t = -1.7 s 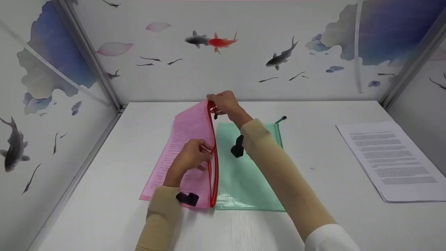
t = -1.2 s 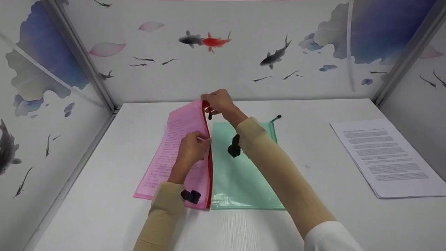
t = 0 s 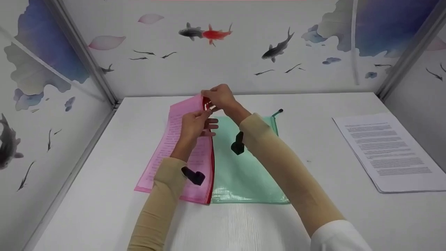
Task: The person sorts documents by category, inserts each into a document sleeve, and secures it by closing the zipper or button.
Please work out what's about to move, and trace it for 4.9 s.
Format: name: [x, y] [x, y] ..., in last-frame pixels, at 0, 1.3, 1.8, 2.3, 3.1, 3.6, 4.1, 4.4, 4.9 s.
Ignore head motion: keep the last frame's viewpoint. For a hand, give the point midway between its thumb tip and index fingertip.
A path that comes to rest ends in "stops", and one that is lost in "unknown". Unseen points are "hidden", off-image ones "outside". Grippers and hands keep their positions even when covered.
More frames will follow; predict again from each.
pink zippered document sleeve: [180, 149] [190, 140] [193, 139] [195, 135] [193, 133] [181, 139] [174, 146] [171, 151] [169, 155]
left hand: [214, 112] [218, 142] [222, 164] [222, 191] [219, 218] [215, 213] [216, 213] [217, 209] [221, 207]
right hand: [206, 96] [215, 84] [217, 80] [219, 77] [216, 71] [204, 80] [202, 96] [201, 108] [198, 119]

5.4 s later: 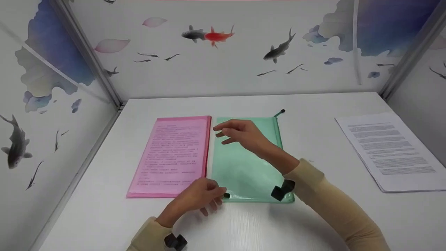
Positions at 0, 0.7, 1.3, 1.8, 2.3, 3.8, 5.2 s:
left hand: [228, 195] [248, 168] [266, 154] [278, 146] [287, 142] [285, 155] [286, 154]
right hand: [222, 130] [286, 131] [348, 130] [380, 129] [403, 127] unknown

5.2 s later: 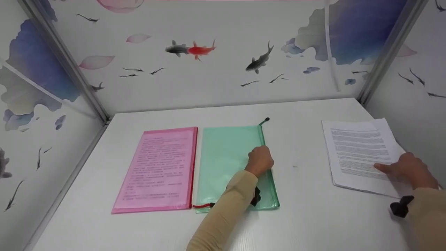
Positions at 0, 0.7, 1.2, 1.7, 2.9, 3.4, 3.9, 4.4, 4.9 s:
green zippered document sleeve: [235, 166] [235, 166] [234, 164] [234, 163] [234, 159] stops
stack of white printed papers: [364, 155] hidden hidden [344, 141] hidden [315, 124] [306, 133] [300, 140] [298, 142]
left hand: [270, 161] [261, 161] [265, 157] [266, 153] [262, 144] [260, 142] stops

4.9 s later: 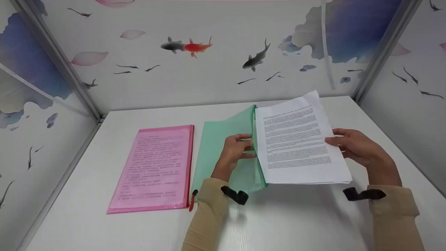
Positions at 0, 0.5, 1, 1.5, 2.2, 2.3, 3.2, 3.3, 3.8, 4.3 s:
stack of white printed papers: [295, 140] [285, 141] [279, 142] [275, 143] [265, 147] [263, 148] [250, 152] [248, 152] [240, 155] [234, 155]
right hand: [325, 137] [314, 137] [306, 138] [308, 135] [298, 135] [295, 136] [282, 139] [281, 140] [271, 142] [262, 141]

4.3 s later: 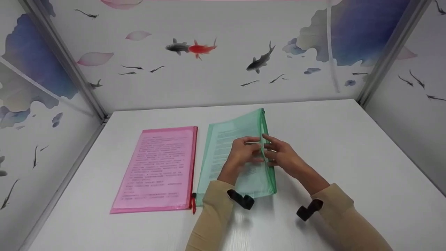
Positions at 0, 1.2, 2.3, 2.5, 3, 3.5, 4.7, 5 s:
left hand: [264, 143] [264, 143] [263, 144] [263, 143] [263, 144] [264, 145] [271, 155] [271, 157]
right hand: [266, 143] [275, 115] [271, 113] [270, 114] [269, 117] [271, 118] [272, 110] [270, 110]

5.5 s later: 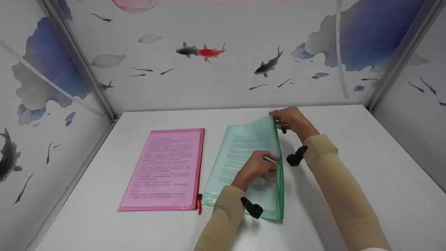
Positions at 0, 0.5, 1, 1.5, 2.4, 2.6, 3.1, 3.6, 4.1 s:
green zippered document sleeve: [247, 166] [248, 165] [249, 164] [249, 164] [251, 161] [252, 157] [255, 154] [257, 153] [260, 150]
stack of white printed papers: [247, 165] [247, 164] [248, 163] [248, 163] [249, 159] [251, 156] [253, 153] [256, 151] [259, 149]
left hand: [281, 165] [282, 161] [288, 138] [289, 129] [290, 132] [293, 138] [296, 157] [297, 178] [294, 196]
right hand: [274, 115] [277, 115] [276, 115] [277, 115] [280, 110] [280, 107] [284, 105] [287, 103] [291, 101]

